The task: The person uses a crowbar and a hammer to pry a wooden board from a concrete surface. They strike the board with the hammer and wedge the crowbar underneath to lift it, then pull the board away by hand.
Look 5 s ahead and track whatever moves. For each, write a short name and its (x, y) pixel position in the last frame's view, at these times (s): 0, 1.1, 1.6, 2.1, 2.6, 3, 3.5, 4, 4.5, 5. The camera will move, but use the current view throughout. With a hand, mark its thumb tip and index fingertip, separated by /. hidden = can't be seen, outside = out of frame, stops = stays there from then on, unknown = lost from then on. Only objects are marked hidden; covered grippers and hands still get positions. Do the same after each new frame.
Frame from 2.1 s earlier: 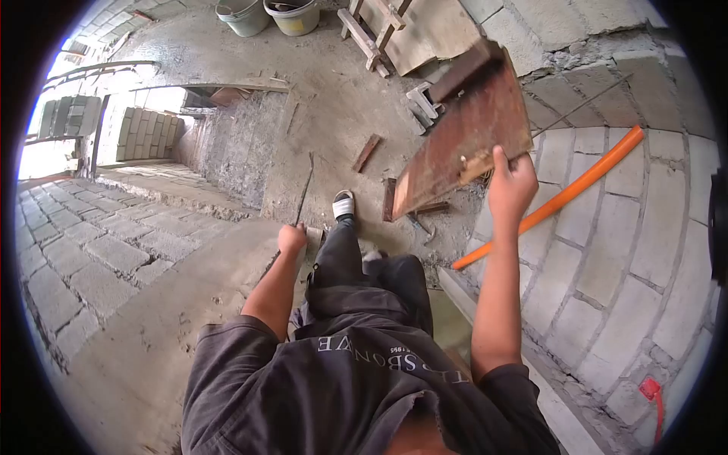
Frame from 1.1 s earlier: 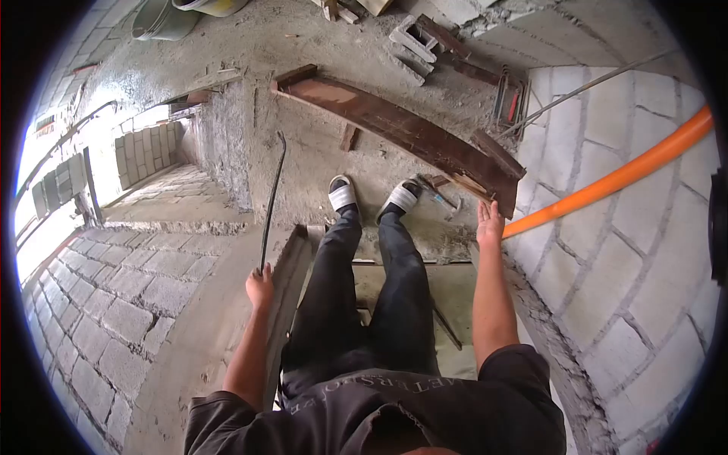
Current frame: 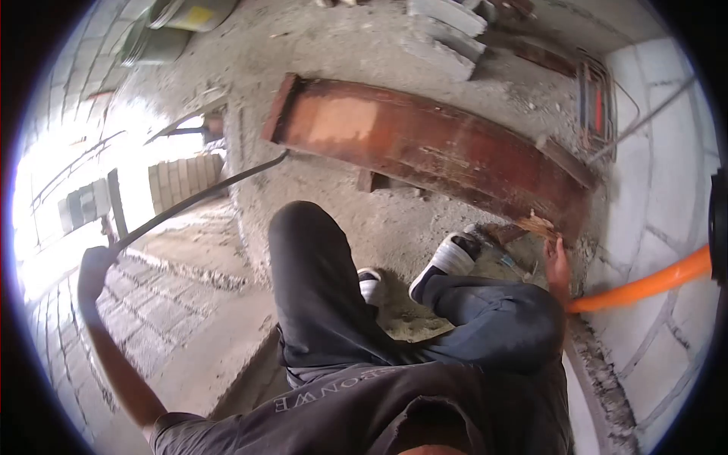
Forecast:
reddish-brown plywood board: (438, 142) (429, 139) (426, 137) (429, 134) (427, 136) (430, 134) (433, 151) (460, 173) (462, 170) (470, 176)
black metal crowbar: (188, 202) (211, 241) (231, 264) (232, 281) (237, 270) (174, 198) (223, 179) (285, 162) (321, 160) (321, 160)
short wooden block with nails: (566, 162) (555, 160) (559, 157) (559, 160) (558, 158) (559, 159) (570, 168) (580, 178) (555, 183) (580, 188)
left hand: (110, 252)/(109, 262) (173, 304)/(169, 324) (207, 340)/(202, 344) (201, 355)/(192, 355) (212, 323)/(204, 329) (175, 266)/(175, 280) (270, 221)/(267, 227) (280, 138)/(276, 132) (463, 135)/(456, 114) (461, 135)/(451, 114)
right hand: (563, 241)/(558, 236) (552, 172)/(565, 155) (553, 166)/(564, 152) (552, 170)/(567, 156) (552, 168)/(569, 155) (551, 168)/(567, 156) (558, 173)/(576, 163) (572, 194)/(593, 185) (543, 187)/(566, 178) (572, 198)/(591, 186)

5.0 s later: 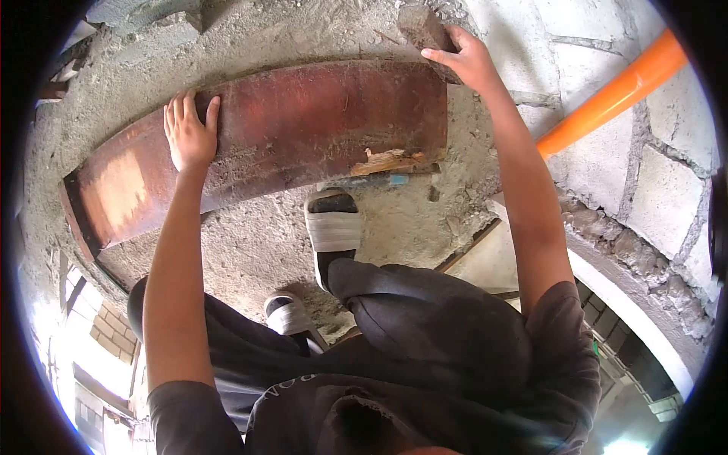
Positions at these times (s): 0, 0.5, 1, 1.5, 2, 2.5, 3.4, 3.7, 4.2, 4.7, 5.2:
reddish-brown plywood board: (267, 131) (251, 138) (274, 134) (314, 145) (330, 129) (325, 144) (265, 149) (265, 152) (284, 170) (278, 161) (281, 152)
claw hammer with blue band: (384, 181) (384, 181) (384, 181) (387, 178) (458, 221) (465, 231) (489, 161) (488, 128) (486, 106) (476, 85) (496, 124)
short wooden block with nails: (432, 40) (431, 41) (397, 72) (405, 70) (415, 57) (408, 80) (413, 109) (418, 112) (398, 118) stops
left hand: (216, 100)/(190, 88) (214, 99)/(188, 90) (217, 92)/(191, 81) (393, 83)/(408, 47) (414, 71)/(406, 51) (412, 99)/(389, 85) (392, 126)/(384, 101) (393, 128)/(390, 100) (371, 102)/(348, 59) (297, 87)/(284, 92) (295, 85)/(282, 90)
right hand: (423, 55)/(444, 26) (416, 53)/(432, 31) (413, 194)/(410, 200) (423, 171)/(409, 180) (466, 189)/(471, 198) (473, 192)/(466, 192) (464, 145)/(466, 149) (481, 100)/(481, 116) (488, 81)/(485, 101) (475, 44)/(477, 65) (497, 99)/(495, 119)

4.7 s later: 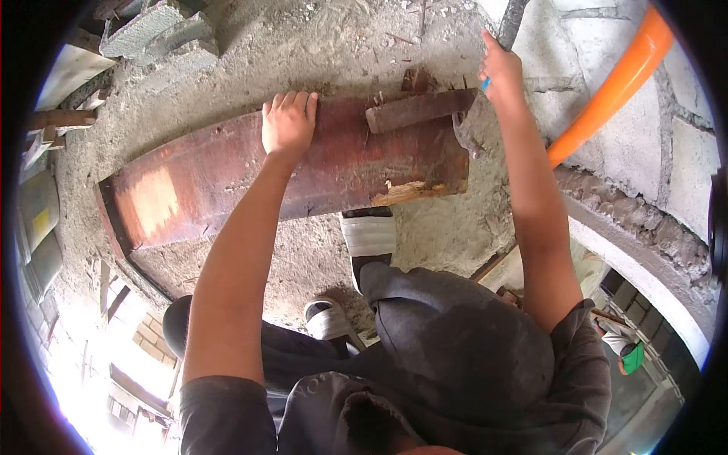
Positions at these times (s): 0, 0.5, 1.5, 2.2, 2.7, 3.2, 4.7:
reddish-brown plywood board: (301, 168) (304, 160) (296, 164) (286, 168) (280, 176) (239, 183) (280, 167)
claw hammer with blue band: (491, 74) (514, 110) (494, 66) (498, 129) (482, 67) (491, 78) (497, 79)
right hand: (483, 31)/(489, 53) (511, 84)/(514, 105) (497, 10)/(502, 28) (573, 88)/(565, 110) outside outside/(508, 12) outside/(529, 14)

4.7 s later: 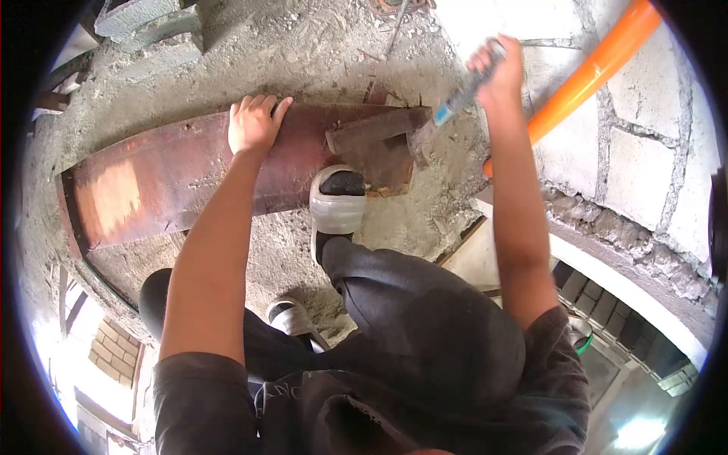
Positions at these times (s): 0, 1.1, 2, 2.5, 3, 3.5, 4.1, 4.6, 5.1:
claw hammer with blue band: (457, 100) (473, 141) (467, 112) (481, 127) (478, 145) (458, 166) (461, 141) (414, 181) (433, 187)
right hand: (501, 35)/(491, 48) (559, 124)/(540, 128) (524, 47)/(511, 60) (551, 106)/(541, 110) (540, 147)/(534, 150) (505, 184)/(499, 182) (493, 150)/(514, 159) (409, 205)/(423, 208) (435, 215)/(446, 220)

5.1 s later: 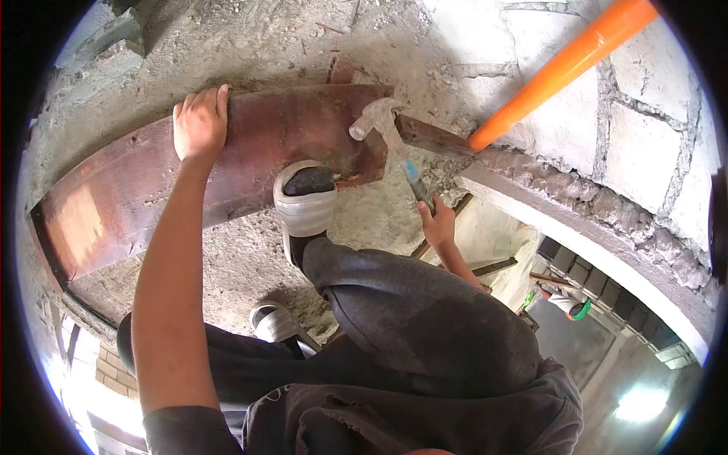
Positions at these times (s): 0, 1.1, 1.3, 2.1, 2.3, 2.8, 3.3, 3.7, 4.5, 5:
reddish-brown plywood board: (227, 165) (228, 162) (220, 166) (171, 170) (175, 175) (215, 166) (222, 129) (241, 104) (176, 127) (178, 120)
claw hammer with blue band: (412, 173) (376, 229) (376, 229) (376, 229) (376, 229) (381, 232) (382, 229) (386, 227) hidden hidden
short wooden block with nails: (435, 138) (435, 138) (426, 153) (304, 39) (243, 26) (151, 68) stops
left hand: (225, 89)/(215, 97) (226, 89)/(215, 94) (226, 91)/(215, 95) (220, 93)/(214, 103) (221, 93)/(214, 102) (234, 91)/(215, 100) (230, 47)/(204, 63) (246, 55)/(222, 36) (53, 216)/(59, 223) (77, 229)/(91, 216)
right hand: (417, 202)/(429, 205) (402, 231)/(412, 231) (423, 160)/(441, 139) (288, 44)/(300, 6) (252, 39)/(262, 7) (385, 217)/(398, 213) (378, 217)/(397, 216) (383, 218)/(395, 222) (475, 92)/(477, 87) (438, 51)/(433, 63)

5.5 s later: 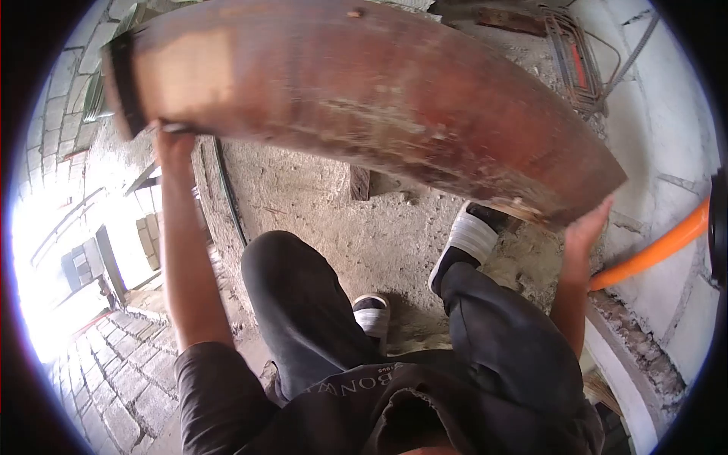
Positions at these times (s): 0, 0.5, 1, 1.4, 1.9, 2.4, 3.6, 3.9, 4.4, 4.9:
reddish-brown plywood board: (381, 97) (188, 108) (156, 48) (139, 2) (141, 13) (444, 61) (472, 156) (462, 162) (463, 164) (446, 154)
claw hammer with blue band: hidden hidden hidden hidden hidden hidden (517, 300) (507, 308) (527, 315) (543, 293)
short wooden block with nails: (438, 74) (438, 74) (451, 93) (457, 104) (498, 55) hidden (512, 46) (512, 46) hidden hidden
right hand: (613, 196)/(600, 181) (429, 183)/(420, 170) unknown

